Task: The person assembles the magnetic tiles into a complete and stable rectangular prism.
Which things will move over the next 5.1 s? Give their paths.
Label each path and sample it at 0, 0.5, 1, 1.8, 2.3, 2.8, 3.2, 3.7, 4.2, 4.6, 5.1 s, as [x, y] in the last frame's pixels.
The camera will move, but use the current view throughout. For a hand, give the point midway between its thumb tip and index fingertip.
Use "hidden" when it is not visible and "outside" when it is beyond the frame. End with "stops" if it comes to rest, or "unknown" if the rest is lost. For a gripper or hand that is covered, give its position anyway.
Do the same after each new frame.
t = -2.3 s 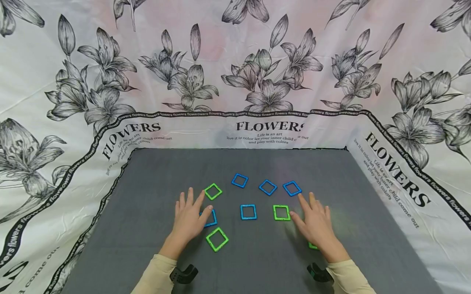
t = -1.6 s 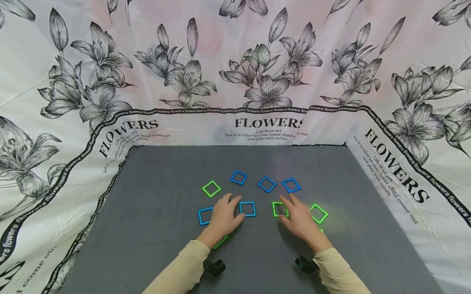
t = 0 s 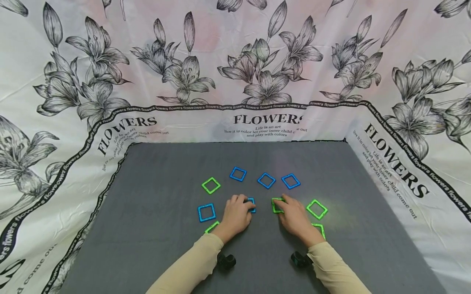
green square magnetic tile: [280, 205] [280, 206] [278, 205] [270, 206] [267, 206] [266, 206] [265, 206] [264, 207] [259, 207] stops
left hand: [256, 207] [256, 207] [256, 206] [259, 208] [259, 207] [258, 207] [258, 207] [257, 208] [251, 209] [250, 209] [242, 207]
right hand: [280, 206] [281, 205] [280, 205] [271, 206] [268, 206] [267, 207] [266, 207] [262, 208] [256, 208] stops

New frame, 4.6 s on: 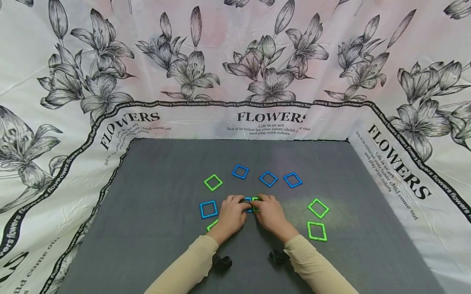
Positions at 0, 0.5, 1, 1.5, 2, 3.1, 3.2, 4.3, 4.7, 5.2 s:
blue square magnetic tile: [209, 209] [209, 209] [209, 209] [208, 209] [211, 207] [235, 199] stops
left hand: [252, 206] [244, 205] [222, 206] [218, 208] [220, 207] [241, 198] stops

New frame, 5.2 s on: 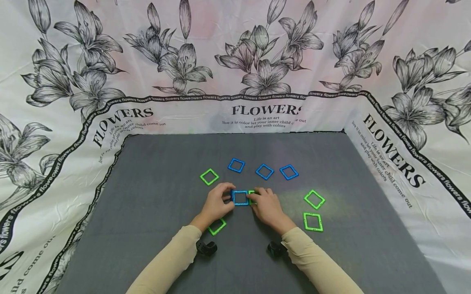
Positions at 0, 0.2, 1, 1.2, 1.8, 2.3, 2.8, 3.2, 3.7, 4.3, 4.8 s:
green square magnetic tile: [256, 198] [256, 198] [256, 198] [256, 198] [256, 198] [256, 198] [256, 197] [256, 198] [256, 197] [256, 199] [252, 211]
blue square magnetic tile: [232, 194] [232, 194] [232, 195] [233, 194] [232, 194] [233, 194] [233, 194] [233, 194] [233, 193] [234, 193] [240, 188]
left hand: [237, 194] [237, 194] [237, 194] [238, 192] [236, 189] [237, 189] [237, 189] [237, 189] [237, 190] [238, 189] [240, 183]

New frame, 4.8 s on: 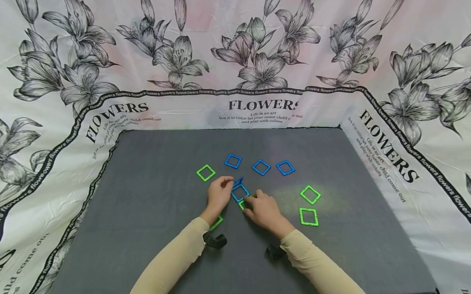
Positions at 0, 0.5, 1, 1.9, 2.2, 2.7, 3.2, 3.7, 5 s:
green square magnetic tile: [311, 194] [311, 194] [311, 194] [311, 194] [311, 194] [311, 194] [311, 194] [311, 194] [290, 182]
right hand: [248, 203] [245, 204] [243, 204] [248, 203] [276, 191] [307, 192] [307, 193] [307, 193] [290, 179]

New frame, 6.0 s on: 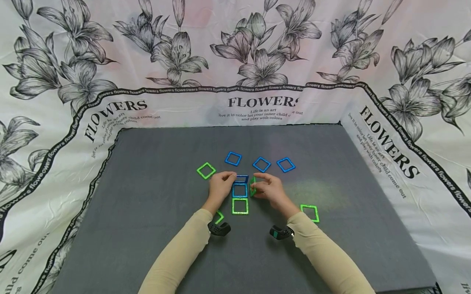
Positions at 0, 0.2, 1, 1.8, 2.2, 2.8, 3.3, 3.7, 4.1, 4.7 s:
right hand: [257, 179] [256, 179] [254, 179] [253, 179] [253, 179] [253, 180] [253, 179] [254, 179] [271, 182] [303, 199]

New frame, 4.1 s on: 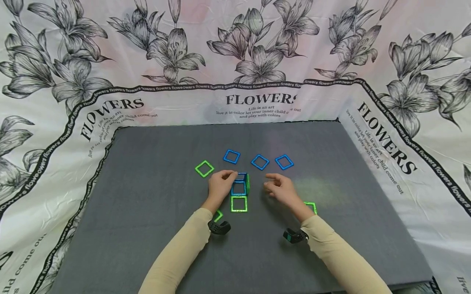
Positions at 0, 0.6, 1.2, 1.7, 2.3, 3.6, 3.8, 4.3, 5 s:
green square magnetic tile: [308, 211] [308, 211] [309, 210] [308, 210] [306, 202] [298, 202] [294, 201] [273, 197] [253, 199]
right hand: [269, 180] [301, 196] [304, 211] [301, 210] [304, 198] [296, 200] [293, 198] [276, 188] [257, 189]

